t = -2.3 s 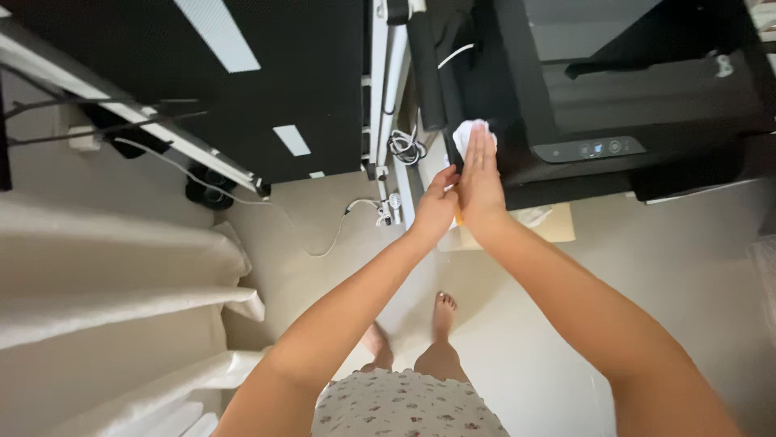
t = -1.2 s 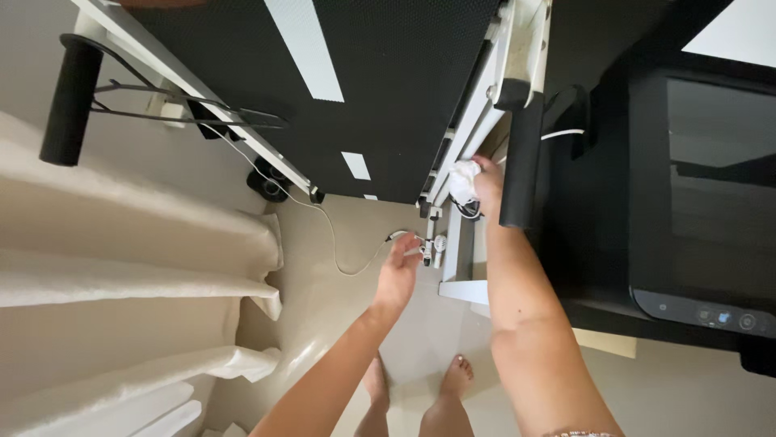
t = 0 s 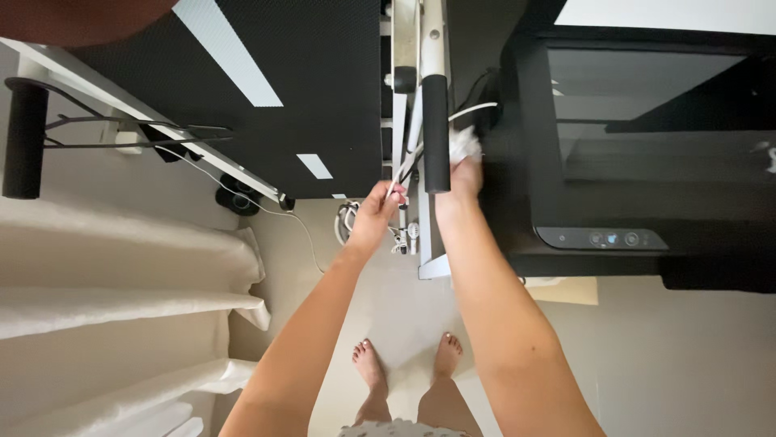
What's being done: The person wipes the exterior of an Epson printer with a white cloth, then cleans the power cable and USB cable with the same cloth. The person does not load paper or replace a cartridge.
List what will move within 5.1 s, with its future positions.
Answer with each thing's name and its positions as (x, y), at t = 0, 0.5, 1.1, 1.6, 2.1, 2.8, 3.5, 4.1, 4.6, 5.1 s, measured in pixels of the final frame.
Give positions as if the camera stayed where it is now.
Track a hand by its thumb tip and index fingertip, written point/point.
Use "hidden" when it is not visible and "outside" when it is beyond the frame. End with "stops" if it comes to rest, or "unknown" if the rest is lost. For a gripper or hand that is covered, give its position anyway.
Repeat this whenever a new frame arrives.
white cloth: (463, 146) (481, 102) (420, 198) (415, 287) (442, 318) (495, 340) (487, 335) (477, 309) (478, 296) (482, 322)
black power cable: (376, 206) (397, 214) (391, 257) (366, 286) (422, 351) (467, 373) (472, 378) (467, 362) (461, 348) (461, 355)
white USB cable: (386, 194) (401, 197) (396, 248) (373, 286) (424, 395) (488, 436) outside (490, 413) (481, 388) (482, 392)
white twist tie: hidden hidden hidden hidden (421, 306) (457, 325) (459, 319) (456, 306) stops
left hand: (399, 193)/(405, 190) (410, 203)/(416, 198) (400, 253)/(396, 242) (377, 278)/(376, 275) (413, 312)/(411, 287) (452, 332)/(447, 315) (443, 312)/(441, 304) (452, 305)/(445, 292) (457, 317)/(446, 298) (443, 301)/(448, 298)
right hand: (461, 142)/(458, 132) (481, 92)/(466, 92) (422, 198)/(428, 188) (419, 299)/(430, 271) (436, 311)/(427, 300) (483, 336)/(483, 322) (494, 342)/(486, 348) (463, 319)/(478, 314) (471, 305)/(472, 298) (469, 326)/(477, 319)

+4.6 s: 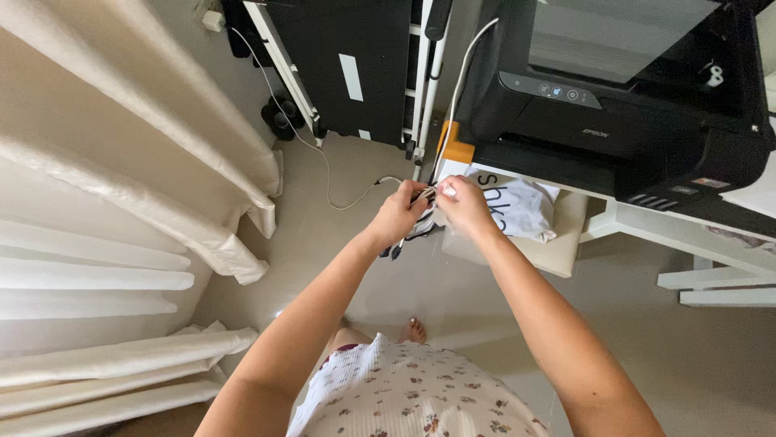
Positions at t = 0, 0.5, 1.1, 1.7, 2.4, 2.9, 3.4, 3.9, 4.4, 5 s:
white cloth: (446, 191) (443, 203) (452, 199) (455, 209) (459, 202) (460, 205) (459, 204) (460, 207) (454, 214) (456, 213)
black power cable: (418, 216) (417, 221) (423, 219) (425, 225) (430, 214) (430, 213) (427, 213) (426, 221) (431, 226) (435, 222)
white USB cable: (422, 209) (421, 211) (423, 221) (424, 227) (428, 218) (428, 215) (424, 216) (423, 222) (426, 229) (430, 224)
white twist tie: (428, 191) (425, 193) (434, 192) (440, 203) (443, 195) (442, 198) (440, 191) (437, 194) (510, 97) (565, 84)
left hand: (424, 202)/(419, 188) (416, 194)/(422, 198) (418, 188)/(425, 184) (428, 206)/(428, 202) (424, 197)/(429, 188) (433, 197)/(424, 201) (441, 179)/(437, 180) (427, 187)/(429, 184) (462, 98)/(460, 90) (514, 92)/(512, 87)
right hand: (438, 196)/(442, 193) (431, 203)/(439, 200) (437, 211)/(442, 192) (442, 220)/(445, 201) (442, 212)/(450, 191) (444, 216)/(452, 198) (439, 212)/(448, 194) (441, 216)/(447, 195) (437, 222)/(445, 199) (441, 223)/(446, 201)

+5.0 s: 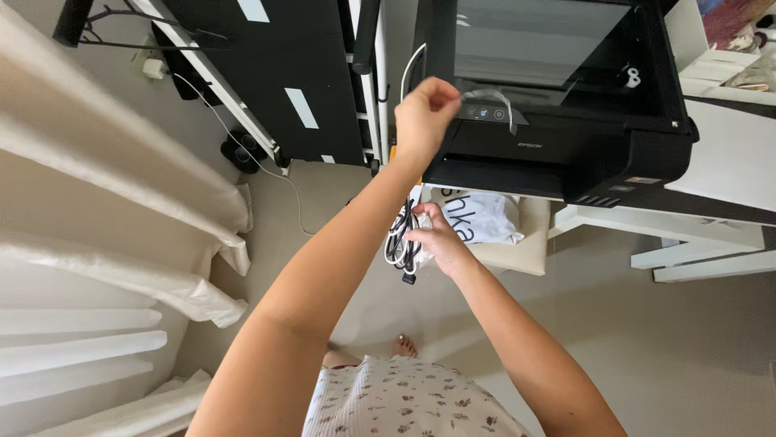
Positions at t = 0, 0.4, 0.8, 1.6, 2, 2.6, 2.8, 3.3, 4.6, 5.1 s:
white cloth: (423, 225) (419, 227) (390, 241) (412, 126) (429, 84) (372, 182) (386, 193) (394, 156) (468, 30) hidden
black power cable: (404, 237) (400, 239) (376, 241) (325, 200) (298, 198) (326, 198) (309, 216) (291, 182) (347, 89) (352, 135)
white USB cable: (399, 239) (395, 243) (381, 241) (336, 198) (322, 203) (341, 219) (357, 230) (323, 190) (365, 141) (365, 141)
left hand: (456, 103)/(453, 99) (437, 85)/(432, 77) (381, 198)/(390, 204) (310, 203)/(320, 208) (300, 206)/(304, 217) (319, 194)/(329, 200) (297, 171)/(310, 182) (279, 154)/(287, 161) (328, 92)/(333, 104) (332, 117)/(339, 128)
right hand: (409, 237)/(412, 214) (406, 236)/(409, 215) (377, 237)/(376, 222) (427, 114)/(422, 103) (461, 76)/(436, 62) (390, 163)/(386, 158) (393, 178)/(392, 174) (396, 139)/(406, 135) (458, 34)/(466, 23) (450, 70)/(462, 65)

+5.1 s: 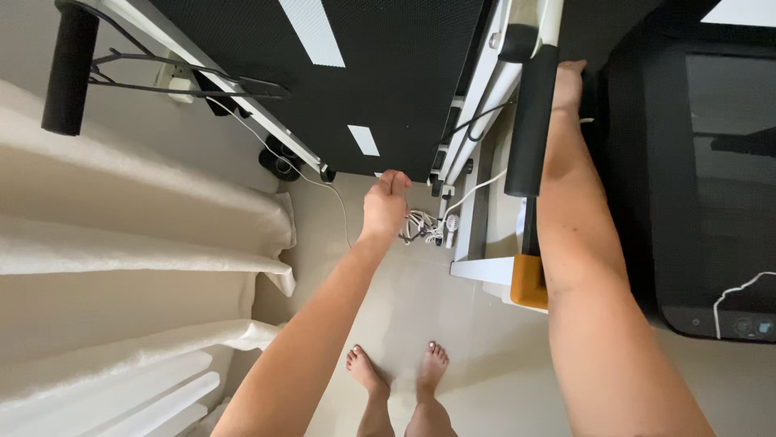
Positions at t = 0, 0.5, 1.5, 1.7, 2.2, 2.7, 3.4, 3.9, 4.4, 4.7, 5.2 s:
white cloth: hidden hidden (495, 127) (459, 171) (406, 253) (376, 308) (425, 308) (408, 334) (459, 300) (466, 247) (450, 230)
black power cable: (412, 170) (417, 169) (426, 208) (420, 218) (378, 281) (358, 334) (356, 353) (360, 369) (350, 362) (352, 379) (347, 372)
white USB cable: (449, 210) (449, 210) (449, 210) (449, 210) (401, 293) (377, 357) (367, 362) (370, 384) (361, 392) (371, 369) (366, 358)
left hand: (401, 174)/(408, 184) (407, 181)/(414, 191) (418, 217)/(424, 230) (408, 229)/(419, 238) (370, 302)/(363, 297) (364, 343)/(362, 323) (358, 365)/(338, 352) (362, 380)/(367, 388) (343, 377)/(349, 385) (349, 402)/(348, 407) (337, 403)/(334, 394)
right hand: (533, 66)/(550, 59) (518, 78)/(515, 79) (517, 104)/(511, 111) (465, 158)/(459, 152) (403, 246)/(397, 234) (374, 299)/(365, 288) (423, 299)/(416, 282) (402, 330)/(395, 316) (478, 297)/(460, 280) (489, 234)/(465, 225) (453, 222)/(444, 212)

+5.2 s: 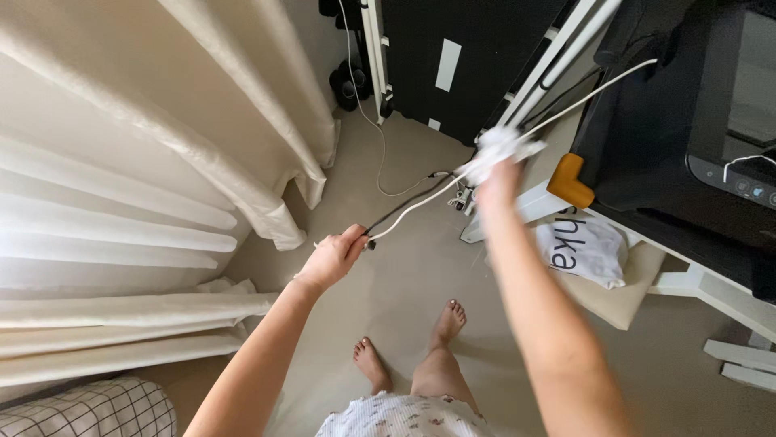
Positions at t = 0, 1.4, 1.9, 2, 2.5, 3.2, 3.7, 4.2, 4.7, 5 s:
white cloth: (502, 152) (382, 216) (406, 246) (385, 260) (467, 220) (432, 221) (467, 223) (444, 207) (465, 158) (456, 163)
black power cable: (382, 220) (365, 248) (336, 229) (341, 227) (329, 232) (347, 227) (327, 242) (336, 231) (337, 220) (339, 225)
white USB cable: (398, 221) (360, 265) (313, 245) (321, 239) (318, 255) (334, 229) (315, 262) (318, 250) (336, 250) (339, 259)
left hand: (364, 240)/(361, 236) (371, 263)/(364, 256) (334, 224)/(343, 222) (336, 209)/(347, 204) (300, 193)/(302, 196) (333, 226)/(345, 221) (320, 198)/(324, 200) (329, 238)/(330, 242) (313, 248)/(329, 237) (322, 253)/(342, 238)
right hand: (510, 141)/(501, 137) (383, 219)/(379, 207) (402, 239)/(398, 224) (376, 258)/(377, 239) (472, 196)/(464, 195) (427, 211)/(422, 218) (465, 196)/(461, 202) (453, 200)/(446, 189) (494, 144)/(483, 136) (476, 150)/(468, 143)

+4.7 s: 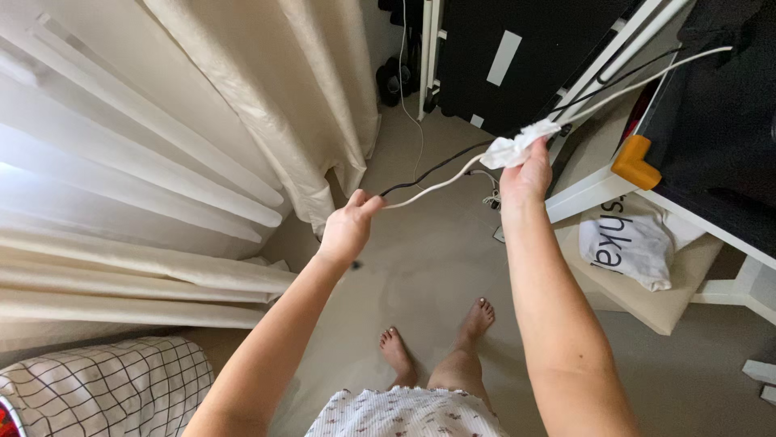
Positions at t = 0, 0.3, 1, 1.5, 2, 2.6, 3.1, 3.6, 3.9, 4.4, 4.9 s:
white cloth: (515, 146) (510, 146) (461, 196) (525, 147) (535, 128) (433, 183) (450, 180) (473, 161) (396, 198) (418, 202) (436, 201)
black power cable: (390, 189) (391, 195) (409, 213) (394, 196) (401, 200) (396, 200) (403, 197) (400, 202) (380, 214) (366, 213) (402, 218)
white USB cable: (403, 203) (409, 208) (411, 202) (390, 168) (398, 174) (393, 172) (399, 175) (394, 181) (384, 196) (373, 202) (404, 224)
left hand: (364, 214)/(381, 205) (371, 221)/(392, 208) (397, 213)/(395, 211) (372, 178)/(377, 195) (380, 181)/(382, 200) (380, 182)/(382, 198) (393, 190)/(388, 201) (387, 195)/(386, 203) (382, 203)/(385, 204) (362, 204)/(360, 214) (391, 231)/(387, 224)
right hand: (547, 133)/(536, 125) (532, 134)/(524, 127) (483, 190)/(473, 181) (530, 149)/(534, 136) (552, 112)/(538, 109) (436, 169)/(434, 166) (470, 164)/(456, 160) (490, 142)/(485, 141) (398, 192)/(391, 186) (435, 186)/(423, 177) (448, 191)/(439, 182)

